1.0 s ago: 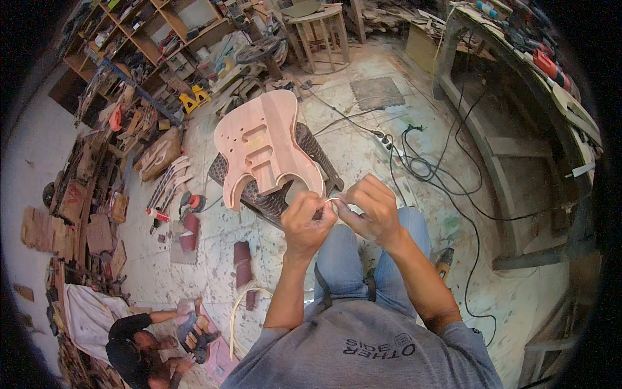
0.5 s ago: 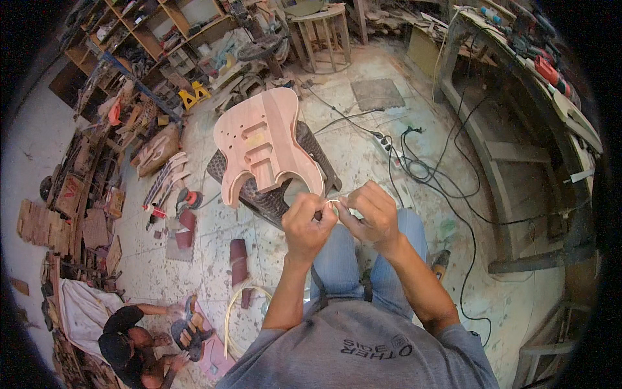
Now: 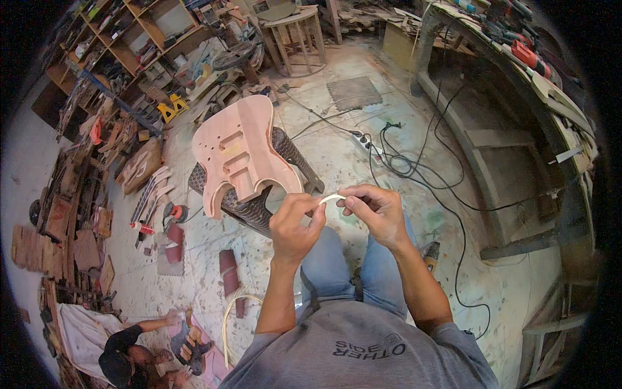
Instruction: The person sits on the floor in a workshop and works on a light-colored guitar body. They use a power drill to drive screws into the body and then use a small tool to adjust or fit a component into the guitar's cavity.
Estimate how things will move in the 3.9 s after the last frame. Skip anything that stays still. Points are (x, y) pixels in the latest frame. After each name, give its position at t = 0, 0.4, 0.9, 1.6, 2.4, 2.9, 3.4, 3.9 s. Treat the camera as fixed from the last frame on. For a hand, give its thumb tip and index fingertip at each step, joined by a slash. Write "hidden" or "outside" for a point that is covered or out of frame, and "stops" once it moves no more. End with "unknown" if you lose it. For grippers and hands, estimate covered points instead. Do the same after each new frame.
short cream binding strip: (331, 197) (335, 209) (336, 220) (336, 217) (294, 208) (261, 185) stops
left hand: (321, 204)/(318, 201) (328, 213)/(330, 211) (320, 211)/(329, 216) (318, 206)/(328, 212) (277, 205)/(286, 206) (260, 198)/(256, 197) (260, 193)/(258, 195) (260, 191)/(256, 193)
right hand: (347, 201)/(341, 193) (350, 211)/(345, 205) (344, 221)/(347, 216) (345, 217)/(348, 215) (307, 217)/(305, 207) (273, 181)/(274, 176) (271, 182)/(269, 177) (276, 181)/(271, 174)

